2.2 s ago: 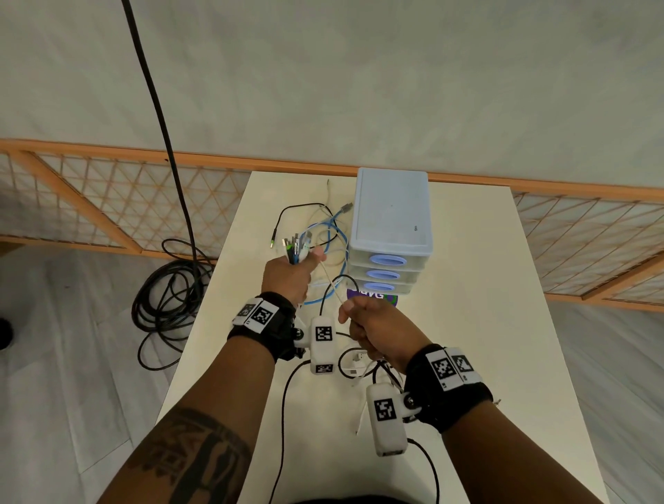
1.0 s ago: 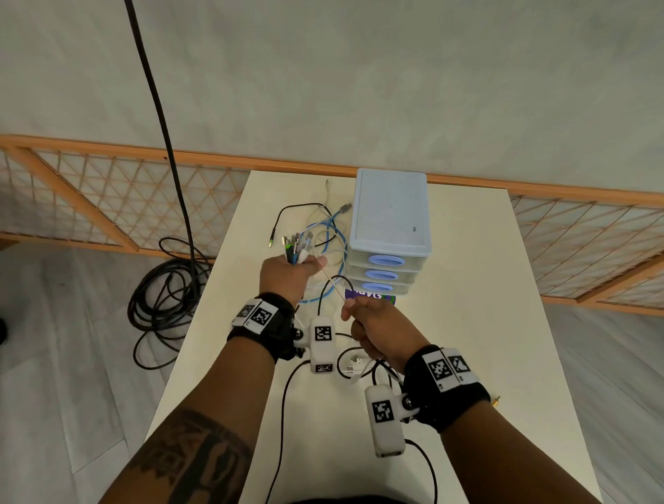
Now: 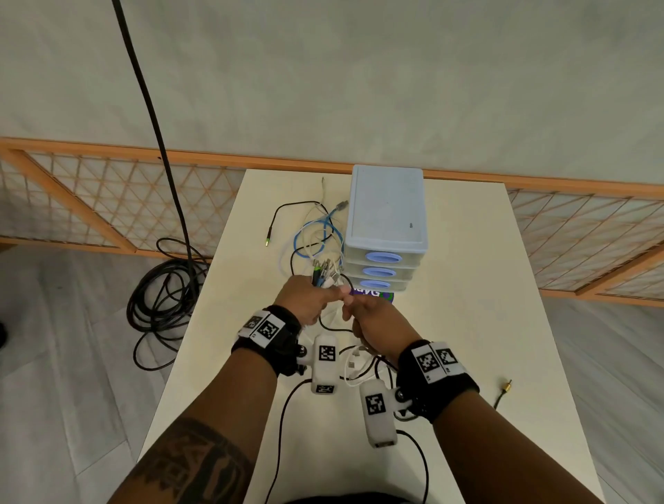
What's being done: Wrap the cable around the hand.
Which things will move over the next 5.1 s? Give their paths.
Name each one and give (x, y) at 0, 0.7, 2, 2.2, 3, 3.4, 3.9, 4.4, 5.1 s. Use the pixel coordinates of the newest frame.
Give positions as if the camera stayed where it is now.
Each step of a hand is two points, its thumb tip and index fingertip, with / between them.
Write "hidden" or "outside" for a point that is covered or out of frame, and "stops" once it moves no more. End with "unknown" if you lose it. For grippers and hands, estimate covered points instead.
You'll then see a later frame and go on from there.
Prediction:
bundle of blue, white and black cables: (323, 264) (313, 257) (296, 244) (299, 243) (304, 240) (303, 249) (295, 245) (296, 243) (303, 255)
thin white cable: hidden hidden (362, 409) (362, 409) (362, 409) (362, 409) (362, 409) (364, 395) (375, 348)
left hand: (350, 285)/(333, 303) (339, 262)/(330, 287) (293, 254)/(297, 270) (290, 250)/(294, 263) (305, 252)/(309, 267) (295, 273)/(306, 291) (297, 262)/(299, 275) (304, 255)/(305, 266) (314, 270)/(314, 283)
right hand: (348, 296)/(348, 320) (348, 293)/(348, 318) (332, 271)/(333, 253) (352, 294)/(339, 295) (326, 232)/(292, 265) (335, 196)/(301, 214) (364, 290)/(355, 296) (368, 351)/(382, 355) (363, 319)/(369, 334)

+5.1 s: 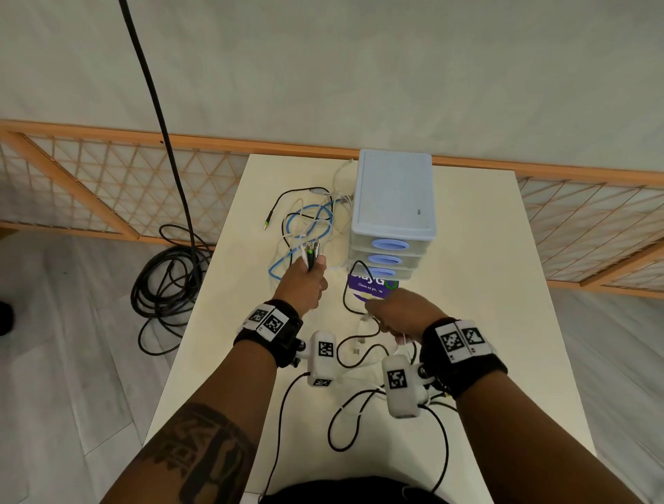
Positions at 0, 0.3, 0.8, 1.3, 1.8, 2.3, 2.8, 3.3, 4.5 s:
bundle of blue, white and black cables: (308, 241) (313, 241) (316, 243) (307, 231) (320, 244) (314, 238) (319, 243) (309, 231) (299, 228)
thin white cable: (382, 335) (352, 266) (341, 275) (333, 286) (344, 290) (337, 277) (343, 273) (337, 271) hidden
left hand: (319, 257)/(319, 270) (334, 273)/(328, 275) (342, 269)/(336, 287) (310, 239)/(321, 255) (343, 269)/(334, 289) (321, 255)/(316, 272) (345, 262)/(338, 283) (318, 239)/(326, 263) (295, 239)/(291, 261)
right hand: (369, 306)/(375, 321) (358, 271)/(352, 278) (342, 278)/(351, 278) (337, 296)/(343, 306) (348, 290)/(351, 302) (349, 287)/(347, 296) (346, 278)/(340, 297) (349, 286)/(341, 298) (320, 236)/(335, 209)

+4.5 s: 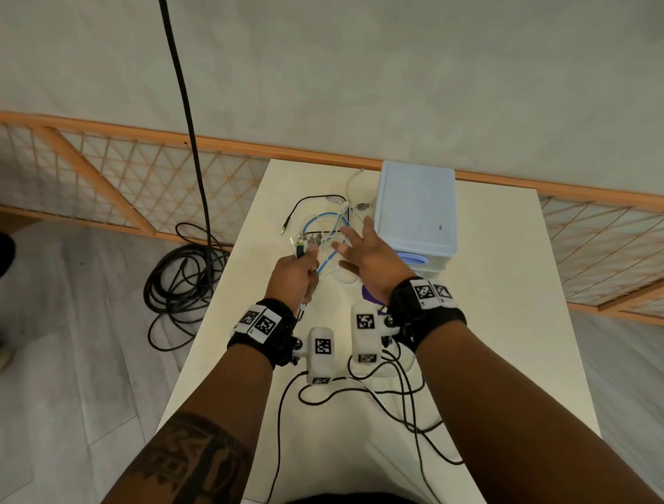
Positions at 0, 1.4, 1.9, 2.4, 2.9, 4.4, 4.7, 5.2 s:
bundle of blue, white and black cables: (320, 237) (323, 243) (329, 243) (327, 248) (332, 247) (324, 238) (334, 258) (323, 243)
thin white cable: hidden (377, 367) (377, 367) (382, 350) (400, 344) (358, 326) (374, 294) (352, 289)
left hand: (315, 248)/(310, 269) (328, 259)/(319, 285) (330, 260)/(327, 283) (330, 265)/(327, 287) (338, 265)/(336, 288) (329, 245)/(330, 269) (355, 285)/(330, 309) (332, 248)/(317, 285)
right hand: (340, 246)/(356, 220) (372, 250)/(352, 258) (397, 332)/(384, 336) (385, 349)/(383, 345) (401, 342)/(402, 335) (358, 303)/(369, 328) (375, 281)/(365, 292) (358, 299)/(345, 307)

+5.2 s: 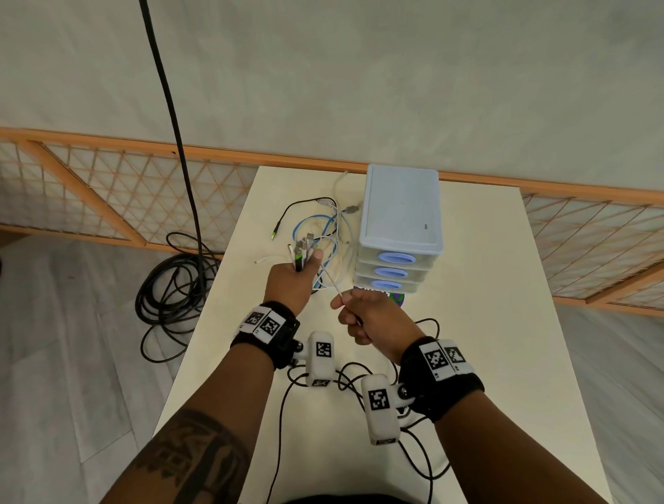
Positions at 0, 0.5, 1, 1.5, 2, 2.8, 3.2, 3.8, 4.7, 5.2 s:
bundle of blue, white and black cables: (312, 245) (308, 244) (304, 243) (302, 245) (298, 242) (305, 243) (304, 247) (314, 248) (325, 250) (328, 250)
black cable with gold connectors: (353, 378) (353, 378) (353, 378) (353, 378) (353, 378) (387, 380) (382, 392) (388, 338) (357, 362) (353, 359)
left hand: (321, 250)/(308, 287) (324, 253)/(308, 279) (319, 254)/(302, 276) (299, 251)/(296, 277) (278, 237)/(283, 264) (305, 244)/(300, 274) (307, 252)/(301, 283) (332, 262)/(323, 291) (352, 267)/(350, 286) (351, 260)/(356, 285)
right hand: (348, 299)/(335, 307) (345, 293)/(338, 311) (346, 301)/(331, 311) (334, 268)/(340, 233) (379, 319)/(366, 320) (447, 318)/(435, 318) (465, 422)/(472, 423) (423, 270)/(429, 282) (345, 275)/(345, 295) (343, 285)/(336, 312)

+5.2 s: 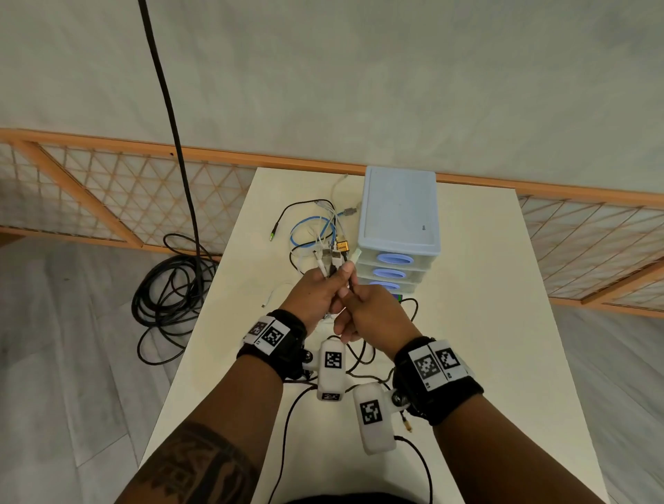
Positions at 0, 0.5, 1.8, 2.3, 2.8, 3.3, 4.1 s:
bundle of blue, white and black cables: (327, 250) (298, 231) (310, 243) (322, 251) (325, 247) (327, 246) (321, 235)
black cable with gold connectors: (361, 353) (361, 364) (356, 335) (363, 340) (371, 336) (373, 333) (350, 276)
left hand: (350, 261)/(355, 285) (301, 229)/(313, 246) (330, 258)/(328, 272) (346, 267)/(335, 283) (352, 259)/(339, 279) (353, 262)/(344, 282) (345, 251)/(330, 265)
right hand: (342, 285)/(335, 312) (331, 314)/(340, 338) (346, 288)/(330, 300) (351, 281)/(346, 301) (349, 282)/(341, 298) (350, 280)/(344, 300) (350, 281)/(346, 301)

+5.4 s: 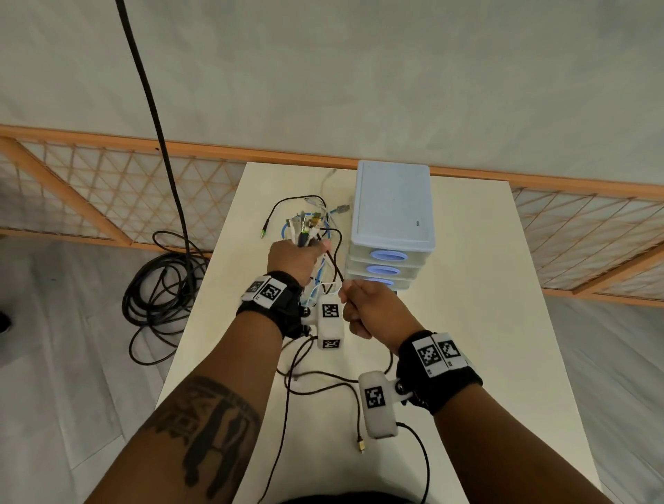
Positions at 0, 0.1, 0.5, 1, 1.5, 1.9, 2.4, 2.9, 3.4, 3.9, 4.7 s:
bundle of blue, white and black cables: (306, 231) (303, 228) (322, 244) (308, 233) (309, 232) (304, 226) (321, 235) (322, 240) (324, 238) (323, 240) (295, 226)
black cable with gold connectors: (341, 283) (340, 284) (354, 290) (346, 289) (344, 285) (343, 277) (344, 271) (339, 262) (340, 257) (338, 246) (320, 253)
left hand: (329, 240)/(315, 257) (324, 233)/(312, 253) (357, 268)/(338, 284) (324, 239)/(324, 258) (326, 235)/(330, 257) (322, 232)/(318, 251) (351, 268)/(327, 271) (353, 264)/(328, 274) (350, 261)/(330, 269) (348, 261)/(335, 273) (301, 229)/(294, 250)
right hand: (348, 286)/(343, 305) (344, 286)/(342, 307) (355, 278)/(350, 301) (351, 286)/(348, 304) (354, 294)/(344, 305) (356, 291)/(345, 303) (351, 287)/(342, 295) (348, 285)/(343, 295) (350, 281)/(343, 291) (350, 275)/(343, 293) (351, 296)/(343, 313)

